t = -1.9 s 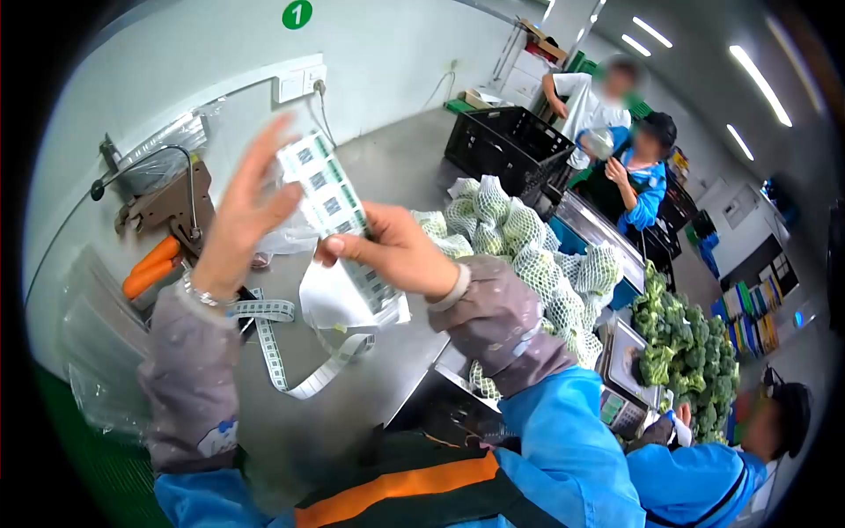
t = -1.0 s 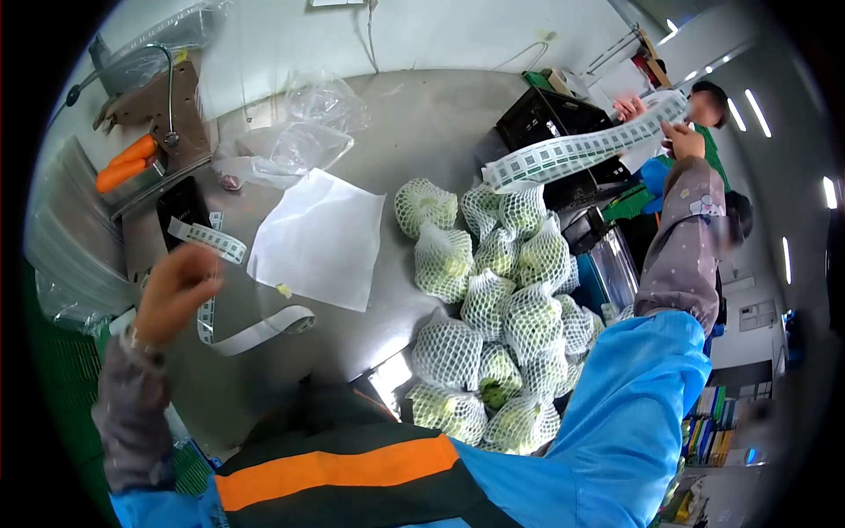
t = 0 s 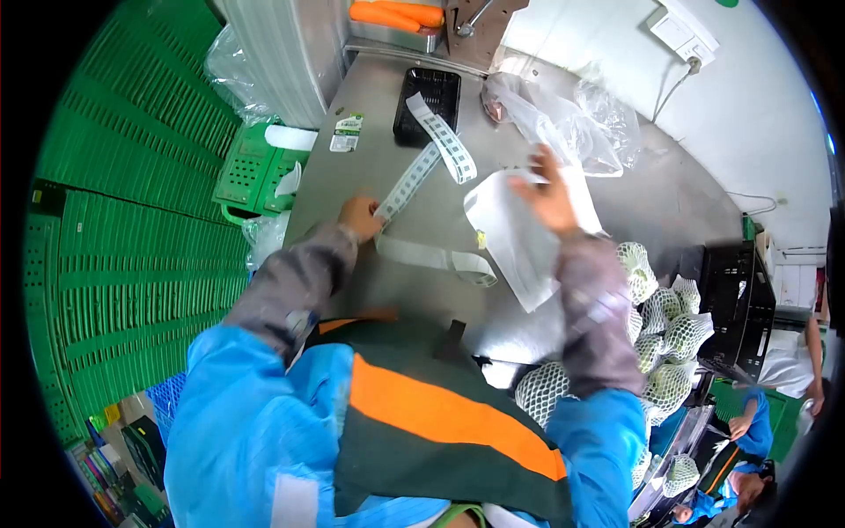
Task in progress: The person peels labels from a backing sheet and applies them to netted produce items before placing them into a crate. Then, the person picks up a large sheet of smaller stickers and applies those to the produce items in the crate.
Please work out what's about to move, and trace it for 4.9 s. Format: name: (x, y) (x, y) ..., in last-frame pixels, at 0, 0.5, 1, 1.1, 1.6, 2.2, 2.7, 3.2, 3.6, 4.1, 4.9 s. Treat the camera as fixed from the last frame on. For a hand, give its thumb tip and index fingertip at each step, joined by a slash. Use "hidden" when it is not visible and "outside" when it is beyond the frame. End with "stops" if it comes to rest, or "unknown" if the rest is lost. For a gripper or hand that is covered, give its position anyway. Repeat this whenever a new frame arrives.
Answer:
long green-and-white label strip with curled blank end: (392, 206) (244, 115) (587, 38) (612, 50) (657, 152) (699, 309) (685, 341) (669, 352) (673, 339) (619, 333) (592, 232)
short green-and-white label strip: (442, 136) (616, 168) (733, 331) (730, 340) (713, 335) (754, 319) (709, 327) (705, 372) (704, 355) (659, 345) (630, 212)
left hand: (385, 222)/(377, 210) (251, 38)/(270, 26) unknown
right hand: (509, 183)/(539, 147) (628, 151)/(616, 150) (764, 329)/(772, 304) (765, 336)/(773, 312) (757, 336)/(762, 320) (762, 330)/(761, 315) (768, 351)/(777, 349) (761, 385)/(768, 383) (738, 362)/(746, 364) (706, 362)/(724, 356) (690, 174)/(691, 170)

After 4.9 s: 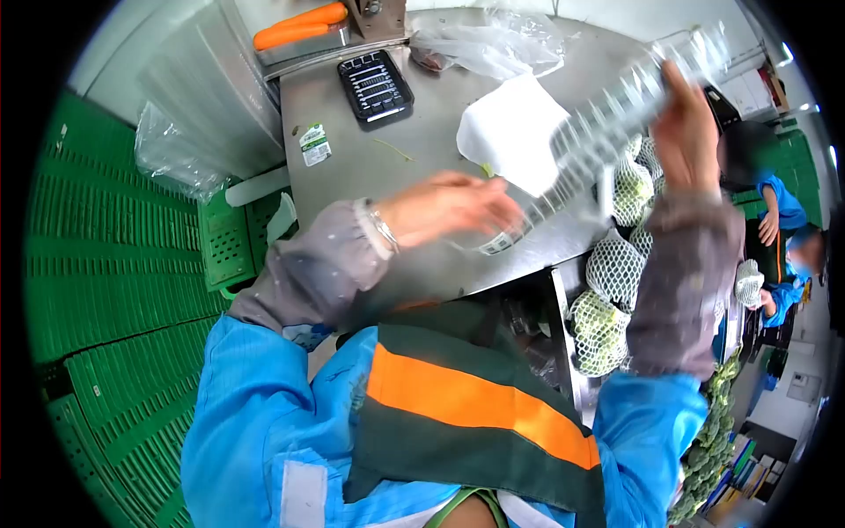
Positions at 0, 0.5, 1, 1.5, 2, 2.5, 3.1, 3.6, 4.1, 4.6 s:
long green-and-white label strip with curled blank end: (601, 139) (514, 160) (606, 98) (482, 195) (397, 269) (478, 373) outside outside outside outside
short green-and-white label strip: (627, 112) (529, 186) (628, 77) (486, 184) (403, 266) (482, 378) outside outside outside outside
left hand: (497, 185)/(514, 206) (450, 106)/(469, 110) (622, 74)/(608, 78) (480, 225)/(492, 217) (365, 287)/(371, 283) (461, 351)/(470, 358) (428, 524)/(426, 524) outside outside outside
right hand: (672, 71)/(669, 65) (532, 200)/(515, 177) (618, 79)/(612, 78) (485, 188)/(483, 182) (415, 281)/(406, 263) (475, 397)/(483, 388) outside outside outside outside

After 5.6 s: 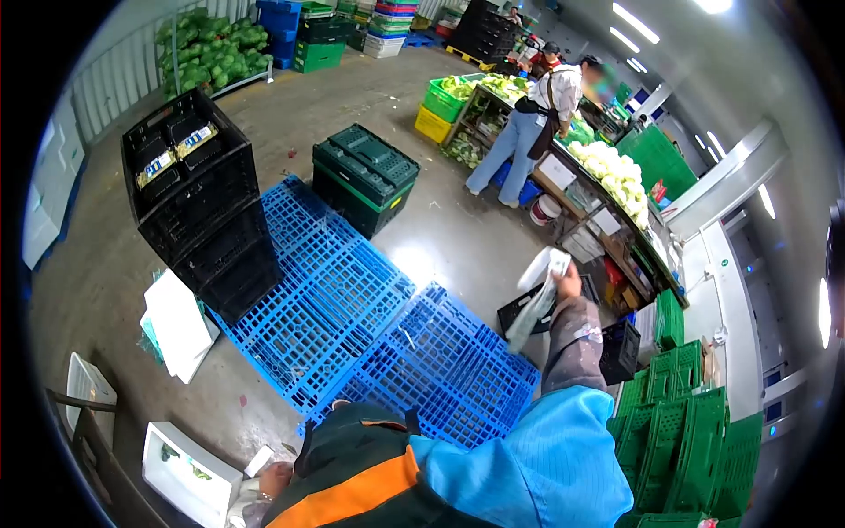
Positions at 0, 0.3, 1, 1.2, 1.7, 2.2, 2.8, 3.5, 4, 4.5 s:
long green-and-white label strip with curled blank end: (541, 293) (547, 240) (490, 243) (441, 235) (137, 383) (89, 397) hidden hidden hidden hidden
short green-and-white label strip: (545, 286) (551, 236) (494, 237) (440, 231) (137, 383) (89, 397) hidden hidden hidden hidden
left hand: (290, 475)/(283, 464) (281, 471)/(276, 458) (286, 482)/(282, 472) (271, 474)/(265, 469) (149, 397)/(159, 394) (89, 397)/(91, 395) unknown
right hand: (552, 274)/(562, 259) (555, 224)/(562, 211) (510, 213)/(507, 202) (433, 226)/(431, 214) (147, 382)/(140, 380) (96, 398)/(96, 399) unknown

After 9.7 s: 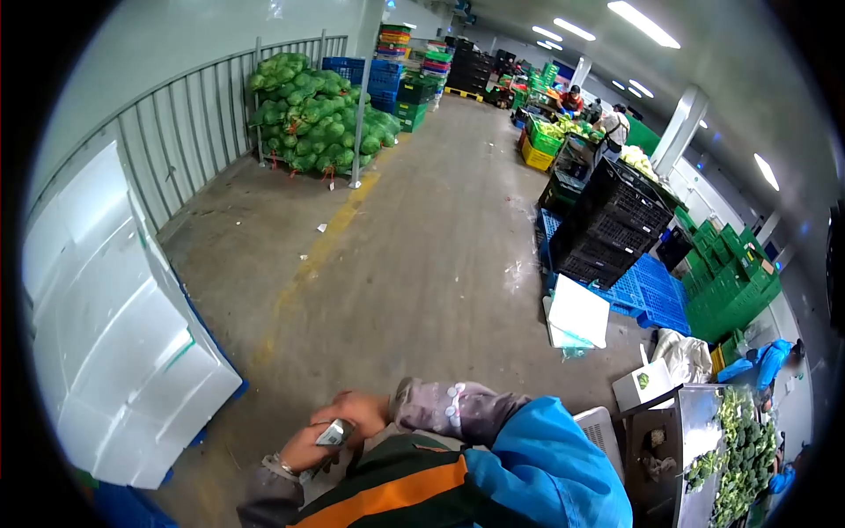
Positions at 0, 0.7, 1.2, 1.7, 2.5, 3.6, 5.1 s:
long green-and-white label strip with curled blank end: (334, 434) (204, 216) (103, 91) (82, 158) hidden hidden hidden
short green-and-white label strip: (334, 434) (208, 208) (103, 91) (82, 158) hidden hidden hidden
left hand: (341, 451)/(345, 441) (199, 276)/(202, 280) (166, 293)/(169, 301) (159, 272)/(163, 280) (266, 295)/(272, 302) (417, 450)/(415, 445) unknown
right hand: (349, 444)/(317, 426) (220, 181)/(220, 181) (109, 82)/(109, 83) (91, 148)/(90, 148) (172, 244)/(175, 251) unknown

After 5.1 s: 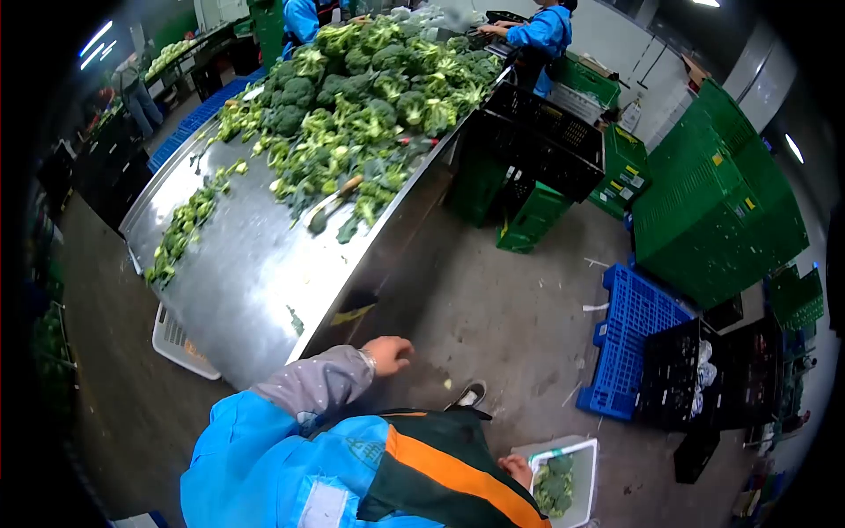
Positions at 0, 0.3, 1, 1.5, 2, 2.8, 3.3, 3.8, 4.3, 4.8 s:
strip of blue labels on white backing: hidden hidden hidden hidden hidden (512, 86) (546, 84) (608, 131) (601, 63) (586, 50)
left hand: (406, 364)/(410, 354) (477, 319)/(477, 312) (596, 161)/(592, 152) (591, 151)/(586, 152) (605, 116)/(601, 115) (511, 79)/(502, 86) (553, 87)/(550, 88) (637, 133)/(637, 136) (600, 64)/(599, 64) (588, 52)/(582, 51)
right hand: (505, 458)/(508, 456) (576, 337)/(578, 335) (618, 237)/(615, 234) (648, 191)/(646, 191) (629, 147)/(627, 147) (613, 129)/(611, 131) (608, 123)/(605, 124) (590, 89)/(588, 89) (602, 62)/(597, 62) (583, 44)/(581, 45)

